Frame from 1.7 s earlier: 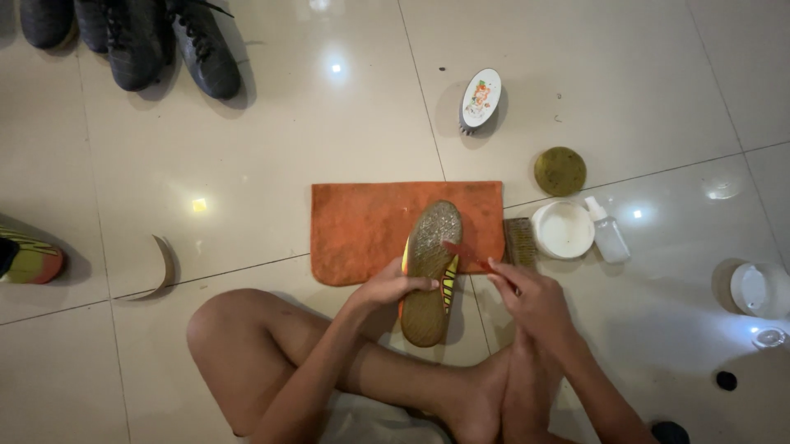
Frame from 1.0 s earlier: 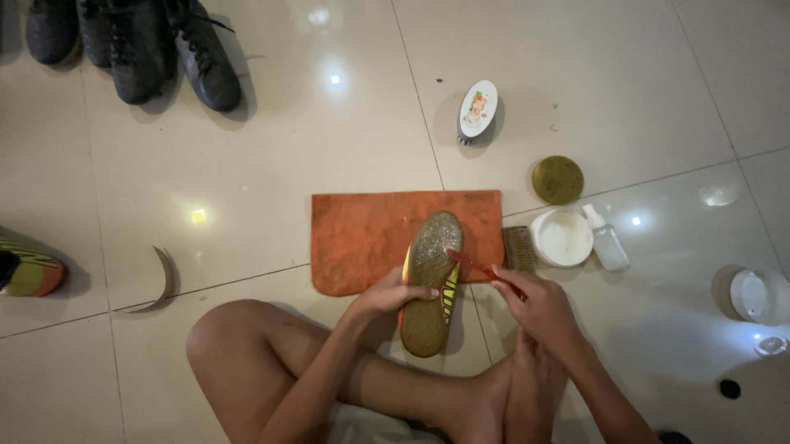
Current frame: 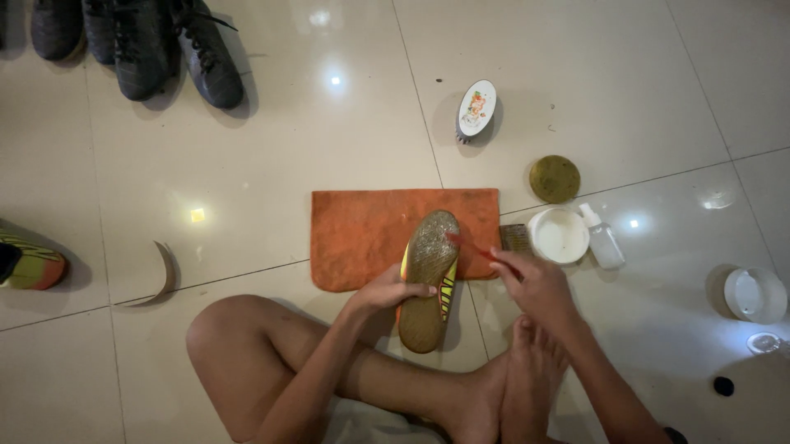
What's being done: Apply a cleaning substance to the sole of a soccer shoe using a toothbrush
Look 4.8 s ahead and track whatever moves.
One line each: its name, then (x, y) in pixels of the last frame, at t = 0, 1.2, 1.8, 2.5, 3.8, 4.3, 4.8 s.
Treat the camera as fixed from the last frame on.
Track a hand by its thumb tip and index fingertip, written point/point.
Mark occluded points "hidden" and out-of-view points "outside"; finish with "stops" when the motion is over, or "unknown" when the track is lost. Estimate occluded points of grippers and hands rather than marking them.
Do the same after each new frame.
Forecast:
red toothbrush: (483, 253) (480, 260) (476, 263) (477, 271) (477, 250) (475, 255) (474, 256)

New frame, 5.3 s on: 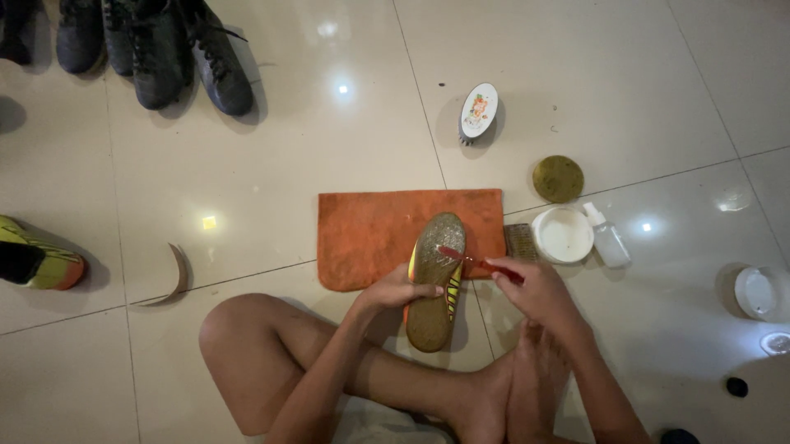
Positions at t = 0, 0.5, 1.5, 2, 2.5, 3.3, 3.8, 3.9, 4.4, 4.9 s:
red toothbrush: (478, 263) (481, 257) (479, 236) (474, 250) (475, 243) (469, 244) (470, 246) (473, 245) (476, 243) (478, 240)
right hand: (495, 276)/(489, 265) (497, 272)/(491, 260) (492, 255)/(490, 240) (489, 265)/(482, 249) (487, 264)/(480, 251) (478, 260)/(478, 246) (479, 262)/(479, 247) (482, 263)/(481, 248) (483, 260)/(481, 249) (484, 255)/(485, 244)

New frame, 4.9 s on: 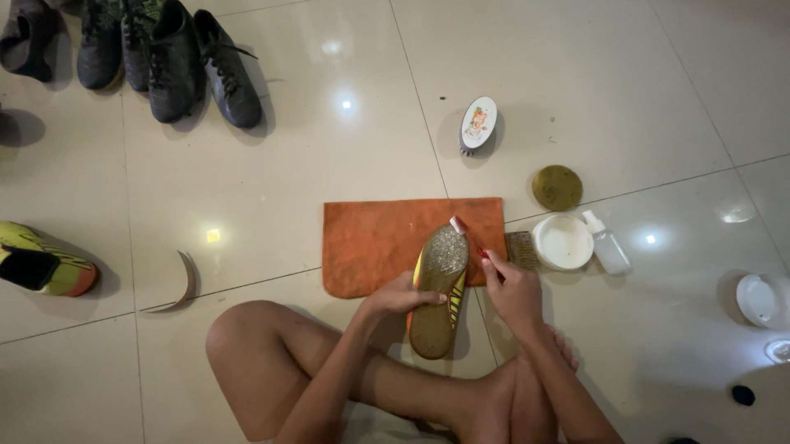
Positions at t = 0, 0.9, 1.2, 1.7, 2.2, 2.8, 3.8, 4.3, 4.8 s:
right hand: (485, 262)/(485, 251) (483, 261)/(484, 250) (482, 264)/(483, 253) (484, 262)/(485, 251) (482, 261)/(485, 250) (480, 266)/(484, 253) (480, 274)/(479, 262) (477, 273)/(480, 272) (481, 268)/(483, 255)

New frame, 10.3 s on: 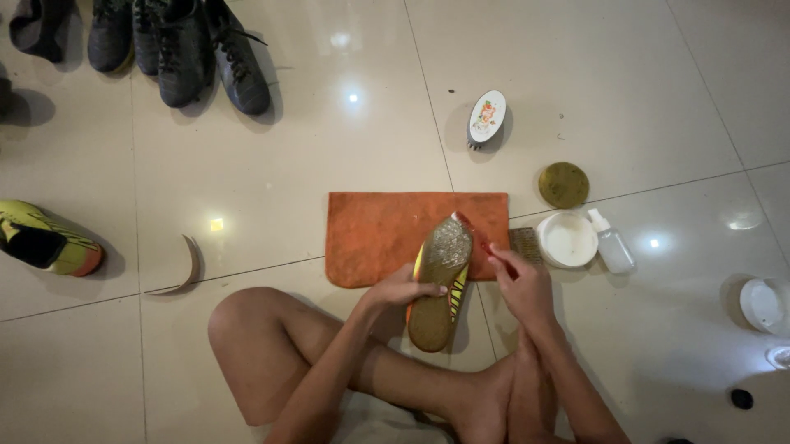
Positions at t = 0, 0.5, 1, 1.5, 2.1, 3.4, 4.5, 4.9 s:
yellow soccer shoe with brown sole: (439, 282) (449, 240) (463, 304) (456, 329) (437, 304) (442, 304) (450, 311) (457, 313)
red toothbrush: (484, 245) (504, 193) (508, 274) (489, 322) (485, 271) (465, 272) (472, 287) (477, 291)
left hand: (451, 291)/(447, 283) (463, 262)/(461, 246) (472, 330)/(467, 322) (470, 344)/(462, 339) (447, 308)/(441, 310) (450, 307)/(451, 304) (462, 310)/(462, 309) (466, 312)/(466, 309)
right hand: (491, 259)/(491, 250) (514, 220)/(516, 208) (539, 305)/(538, 305) (518, 340)/(518, 344) (505, 297)/(502, 288) (480, 294)/(476, 278) (482, 302)/(482, 292) (487, 305)/(484, 296)

